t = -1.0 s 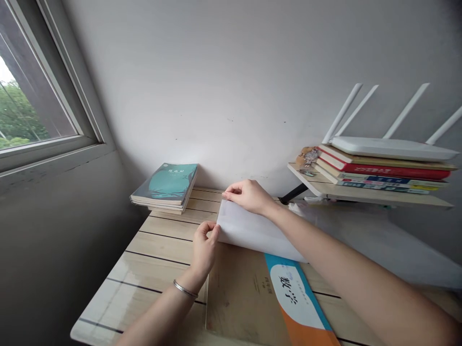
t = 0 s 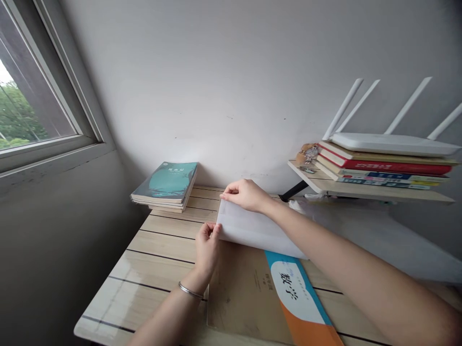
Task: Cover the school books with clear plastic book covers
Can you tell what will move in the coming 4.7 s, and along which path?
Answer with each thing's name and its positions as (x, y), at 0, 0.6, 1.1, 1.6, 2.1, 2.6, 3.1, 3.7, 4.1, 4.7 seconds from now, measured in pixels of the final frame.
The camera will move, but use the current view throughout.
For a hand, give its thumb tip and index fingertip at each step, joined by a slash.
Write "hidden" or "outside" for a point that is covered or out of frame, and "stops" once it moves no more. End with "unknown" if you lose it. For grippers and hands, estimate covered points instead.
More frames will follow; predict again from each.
left hand: (219, 224)/(218, 232) (219, 223)/(217, 230) (213, 222)/(213, 229) (213, 226)/(210, 232) (223, 208)/(216, 204) (268, 203)/(270, 207) (261, 197)/(262, 202) (276, 199)/(277, 203) (278, 196)/(275, 202) (215, 211)/(216, 207)
right hand: (222, 196)/(225, 202) (225, 198)/(226, 202) (243, 197)/(240, 195) (295, 223)/(291, 222) (297, 233)/(296, 223) (299, 231)/(301, 224) (296, 231)/(297, 235) (294, 232)/(289, 234) (297, 232)/(291, 234) (299, 231)/(296, 234)

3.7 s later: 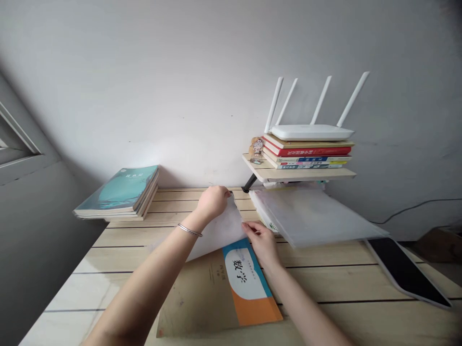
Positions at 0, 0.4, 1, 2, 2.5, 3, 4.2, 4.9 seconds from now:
math textbook: (214, 269) (214, 269) (215, 265) (207, 269) (206, 262) (211, 262) (213, 263) (217, 278)
clear plastic book cover: (213, 227) (210, 226) (207, 218) (203, 220) (204, 221) (216, 230) (214, 230) (217, 276)
left hand: (225, 194)/(229, 199) (225, 192)/(225, 198) (165, 217)/(171, 212) (157, 215)/(169, 211) (163, 217)/(169, 216) (165, 246)/(174, 215) (174, 244)/(179, 235) (163, 302)/(184, 286)
right hand: (243, 223)/(241, 226) (245, 222)/(244, 225) (247, 222)/(248, 224) (177, 198)/(177, 203) (169, 256)/(165, 256) (167, 251)/(166, 254) (168, 265)/(168, 267) (261, 267)/(256, 259)

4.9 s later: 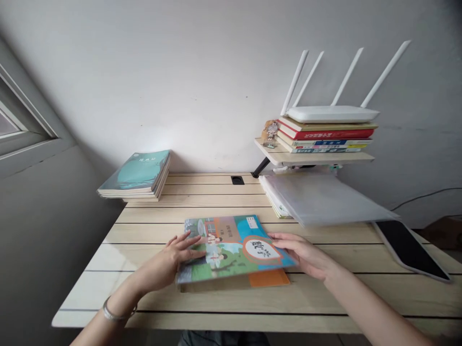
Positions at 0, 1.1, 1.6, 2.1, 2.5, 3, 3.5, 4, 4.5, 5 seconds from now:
math textbook: (231, 250) (220, 221) (219, 224) (216, 221) (218, 220) (220, 217) (221, 217) (227, 207) (228, 203) (223, 214)
clear plastic book cover: (231, 248) (220, 219) (219, 223) (216, 221) (218, 220) (220, 217) (221, 217) (227, 207) (228, 203) (223, 214)
left hand: (184, 267)/(202, 254) (211, 205)/(210, 198) (215, 199)/(209, 198) (201, 207)/(199, 210) (201, 213)/(201, 210) (201, 211)/(201, 209) (201, 212)/(203, 211) (223, 210)/(216, 199) (199, 194)/(205, 192) (199, 210)/(197, 211)
right hand: (272, 241)/(266, 235) (248, 216)/(248, 210) (254, 208)/(255, 204) (237, 208)/(236, 207) (235, 207)/(232, 206) (240, 205)/(237, 207) (238, 206)/(233, 208) (243, 200)/(240, 197) (246, 197)/(243, 192) (237, 208)/(235, 209)

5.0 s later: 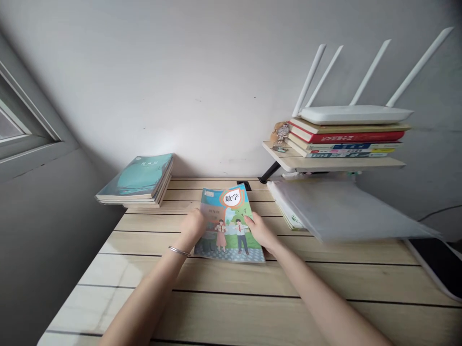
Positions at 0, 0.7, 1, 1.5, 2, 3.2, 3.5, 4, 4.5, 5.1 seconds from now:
math textbook: (228, 223) (230, 225) (230, 225) (227, 225) (229, 225) (243, 199) (206, 202) (225, 232) stops
clear plastic book cover: (228, 223) (230, 225) (230, 225) (227, 225) (229, 225) (243, 199) (205, 198) (225, 229) (226, 229) (227, 219)
left hand: (203, 217)/(200, 219) (227, 230)/(217, 213) (230, 234)/(220, 214) (219, 204)/(209, 194) (248, 276)/(248, 246) (209, 232)/(210, 221) (182, 222)/(182, 211) (196, 227)/(201, 219) (198, 236)/(204, 233) (197, 221)/(196, 226)
right hand: (244, 216)/(241, 217) (246, 218)/(246, 213) (243, 220)/(247, 211) (244, 221)/(242, 214) (245, 220)/(243, 214) (241, 188)/(239, 187) (231, 213)/(221, 208) (239, 260)/(233, 249) (251, 242)/(241, 237) (242, 262)/(234, 251)

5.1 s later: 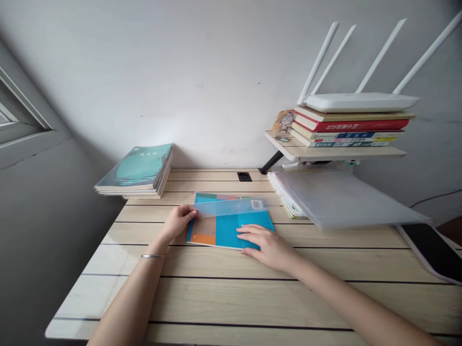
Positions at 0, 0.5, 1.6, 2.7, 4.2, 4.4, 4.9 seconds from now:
math textbook: (230, 223) (231, 223) (235, 219) (237, 241) (243, 251) (243, 251) (244, 255)
clear plastic book cover: (230, 209) (231, 209) (223, 185) (222, 176) (222, 194) (224, 194) (226, 195)
left hand: (200, 211)/(198, 216) (199, 210)/(198, 215) (201, 228)/(195, 216) (206, 193)/(204, 191) (197, 215)/(200, 196) (203, 212)/(201, 196) (203, 210)/(194, 191)
right hand: (244, 249)/(236, 239) (245, 240)/(238, 241) (254, 190)/(252, 194) (246, 185)/(242, 176) (214, 232)/(209, 214) (213, 235)/(207, 216) (210, 240)/(204, 218)

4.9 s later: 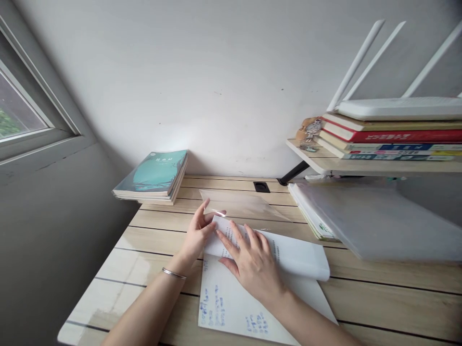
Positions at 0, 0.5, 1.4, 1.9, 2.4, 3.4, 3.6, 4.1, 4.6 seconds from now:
math textbook: (263, 279) (261, 275) (259, 268) (255, 264) stops
clear plastic book cover: (243, 207) (244, 207) (239, 202) (241, 202) (243, 193) stops
left hand: (218, 222)/(209, 199) (221, 221)/(216, 205) (214, 214)/(209, 202) (218, 217)/(209, 205) (217, 216)/(208, 211) stops
right hand: (224, 255)/(218, 230) (220, 254)/(214, 232) (282, 218)/(284, 223) (282, 213)/(288, 218) (286, 211)/(296, 218) (292, 218)/(305, 224) (293, 218)/(301, 218) (290, 214)/(292, 219) (295, 216)/(296, 220)

